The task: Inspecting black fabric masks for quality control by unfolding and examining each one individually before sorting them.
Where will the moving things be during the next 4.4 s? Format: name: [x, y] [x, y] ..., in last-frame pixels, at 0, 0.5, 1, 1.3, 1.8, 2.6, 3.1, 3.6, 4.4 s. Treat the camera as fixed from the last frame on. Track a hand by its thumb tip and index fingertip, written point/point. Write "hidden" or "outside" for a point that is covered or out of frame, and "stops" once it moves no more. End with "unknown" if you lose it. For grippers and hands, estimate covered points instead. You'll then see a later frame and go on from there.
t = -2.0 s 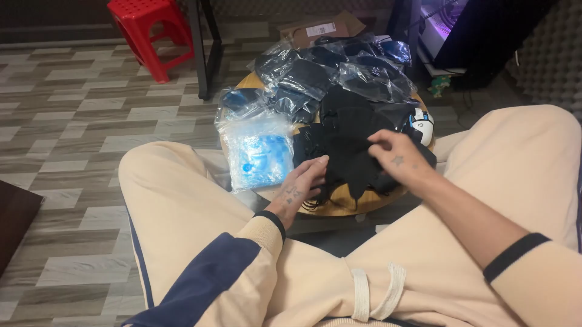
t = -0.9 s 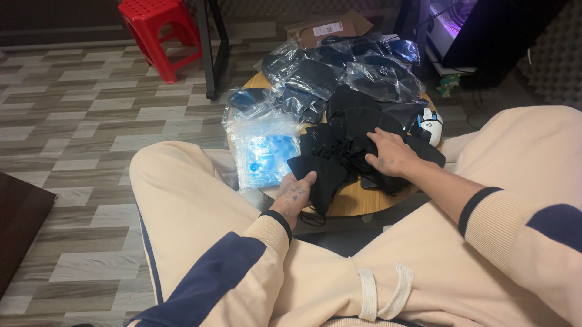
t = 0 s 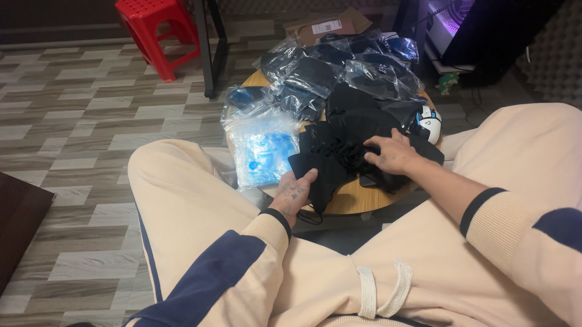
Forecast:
stack of black fabric masks: [321, 174] [318, 175] [317, 172] [329, 179] [331, 176] [336, 176] [337, 178] [322, 175] [318, 175]
black fabric mask: [368, 130] [366, 131] [337, 176] [335, 178] [335, 175] [338, 175] [338, 177] [322, 175] [318, 175]
left hand: [318, 167]/[307, 172] [310, 164]/[300, 167] [319, 155]/[313, 162] [330, 165]/[323, 168] [308, 136]/[311, 160] [308, 139]/[327, 139] [309, 138]/[331, 144] [308, 163]/[303, 171] [304, 161]/[297, 167]
right hand: [368, 154]/[367, 144] [390, 128]/[389, 117] [362, 166]/[354, 162] [355, 173]/[357, 166] [356, 171]/[359, 166] [353, 166]/[347, 172] [355, 165]/[348, 170] [358, 165]/[354, 164] [367, 162]/[365, 141]

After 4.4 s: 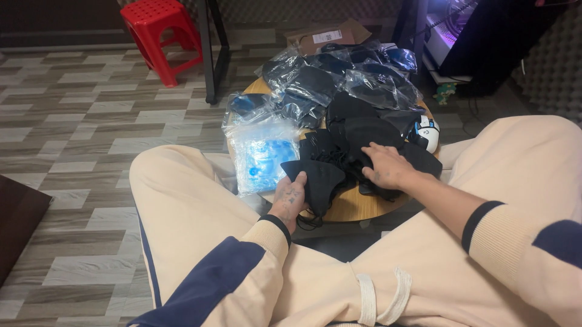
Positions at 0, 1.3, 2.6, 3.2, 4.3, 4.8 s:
stack of black fabric masks: [317, 182] [315, 178] [320, 179] [330, 180] [318, 180] [320, 179]
black fabric mask: [371, 135] [362, 146] [332, 177] [332, 179] [318, 180] [320, 179]
left hand: [304, 168]/[296, 173] [299, 167]/[291, 172] [315, 152]/[310, 169] [301, 143]/[320, 141] [307, 169]/[302, 177] [305, 168]/[301, 176]
right hand: [366, 169]/[364, 149] [382, 135]/[378, 129] [349, 161]/[348, 156] [349, 162]/[340, 167] [368, 158]/[367, 147] [362, 168]/[364, 151]

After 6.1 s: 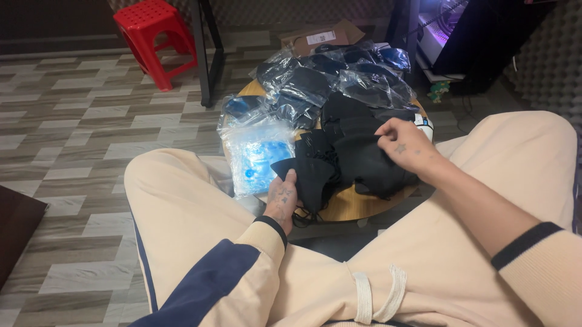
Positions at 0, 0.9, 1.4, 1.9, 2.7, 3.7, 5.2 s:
stack of black fabric masks: [310, 179] [319, 184] [324, 180] [326, 179] [316, 181] stops
black fabric mask: [363, 154] [330, 180] [327, 178] [327, 177] [316, 181] [317, 181] hidden
black fabric mask: hidden [367, 134] [367, 134] [367, 134] [367, 134] [365, 138] [329, 178]
left hand: [292, 170]/[290, 176] [301, 143]/[307, 166] [293, 142]/[315, 141] [295, 142]/[325, 141] [297, 170]/[296, 177] [297, 171]/[295, 179] [309, 147]/[318, 164]
right hand: [382, 140]/[378, 135] [349, 164]/[349, 161] [346, 161]/[340, 168] [338, 159]/[333, 166] [361, 166]/[362, 148] [369, 162]/[366, 153] [346, 163]/[346, 160]

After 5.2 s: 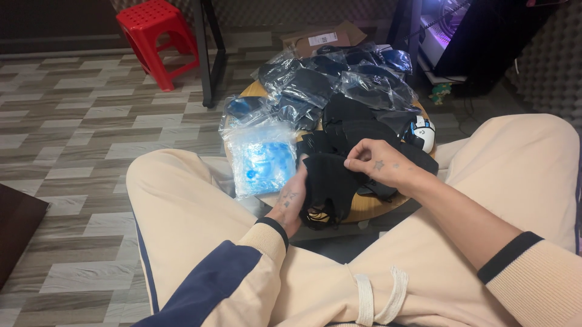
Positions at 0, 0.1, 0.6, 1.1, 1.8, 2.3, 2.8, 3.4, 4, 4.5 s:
stack of black fabric masks: [322, 183] [323, 184] [329, 183] [327, 181] [315, 178] [313, 179] [314, 178] [311, 176] [321, 186] [327, 185]
black fabric mask: [331, 180] [330, 180] [331, 181] [329, 181] [315, 179] [313, 179] [314, 179] [311, 176] hidden hidden
black fabric mask: [368, 133] [368, 133] [368, 133] [368, 133] [368, 133] [368, 133] [369, 140] [364, 145] [328, 177] [334, 179]
left hand: [311, 148]/[320, 166] [300, 144]/[309, 163] [308, 143]/[329, 146] [291, 145]/[319, 142] [299, 167]/[298, 175] [296, 169]/[293, 175] [299, 166]/[295, 172] [296, 167]/[292, 173] [313, 165]/[311, 169] [313, 149]/[323, 167]
right hand: [348, 164]/[348, 161] [350, 165]/[350, 161] [343, 164]/[339, 169] [342, 161]/[338, 170] [371, 159]/[371, 150] [372, 172]/[371, 161] [375, 172]/[371, 162] [386, 141]/[386, 133] [350, 168]/[348, 160] [357, 162]/[359, 160]

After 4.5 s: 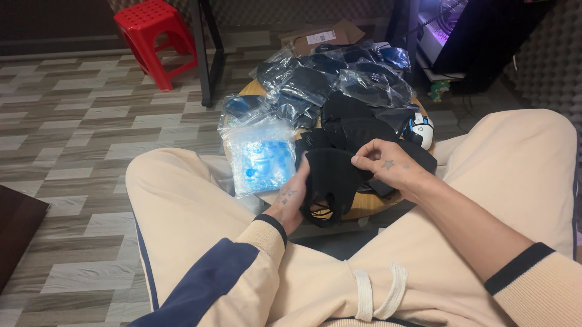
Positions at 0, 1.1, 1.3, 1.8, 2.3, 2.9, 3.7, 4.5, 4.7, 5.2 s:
stack of black fabric masks: [326, 183] [326, 178] [328, 178] [315, 176] [314, 175] [314, 174] [301, 174] [319, 182] [321, 181] [321, 175]
black fabric mask: [331, 175] [327, 175] [328, 175] [315, 176] [313, 175] [313, 174] [301, 174] hidden hidden hidden
black fabric mask: [367, 133] [367, 133] [367, 133] [367, 133] [367, 133] [365, 136] [361, 154] [324, 176] [325, 178] [321, 171]
left hand: [311, 147]/[321, 165] [292, 140]/[320, 138] [320, 143]/[331, 154] [298, 161]/[296, 171] [298, 161]/[296, 170] [298, 160]/[294, 169] [282, 164]/[279, 172] [303, 144]/[315, 161] [308, 150]/[308, 168] [284, 143]/[306, 137]
right hand: [356, 159]/[357, 158] [342, 158]/[336, 169] [342, 156]/[337, 164] [364, 157]/[363, 149] [366, 169]/[366, 156] [369, 168]/[365, 158] [381, 137]/[378, 133] [344, 159]/[344, 154] [344, 161]/[344, 152] [344, 159]/[338, 169]

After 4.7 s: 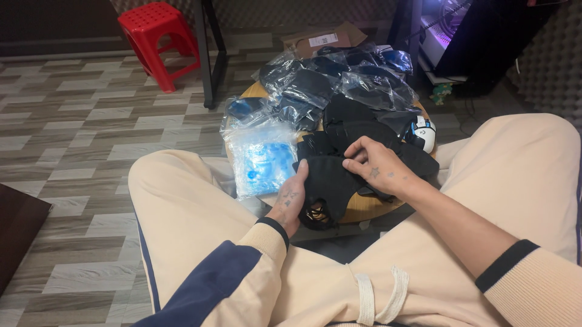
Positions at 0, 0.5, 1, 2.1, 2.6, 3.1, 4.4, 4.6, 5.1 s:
black fabric mask: [370, 133] [370, 133] [370, 133] [370, 133] [370, 133] [367, 143] [328, 172] [331, 175] [331, 176]
left hand: [311, 153]/[311, 171] [287, 146]/[308, 140] [304, 140]/[327, 145] [296, 173]/[298, 183] [299, 171]/[299, 180] [298, 173]/[298, 182] [316, 158]/[313, 169] [307, 148]/[315, 168] [312, 150]/[316, 170]
right hand: [346, 164]/[347, 155] [347, 162]/[341, 172] [343, 159]/[338, 168] [366, 173]/[364, 160] [370, 168]/[365, 162] [380, 161]/[379, 155] [350, 164]/[351, 160] [352, 165]/[353, 160] [346, 161]/[344, 172]

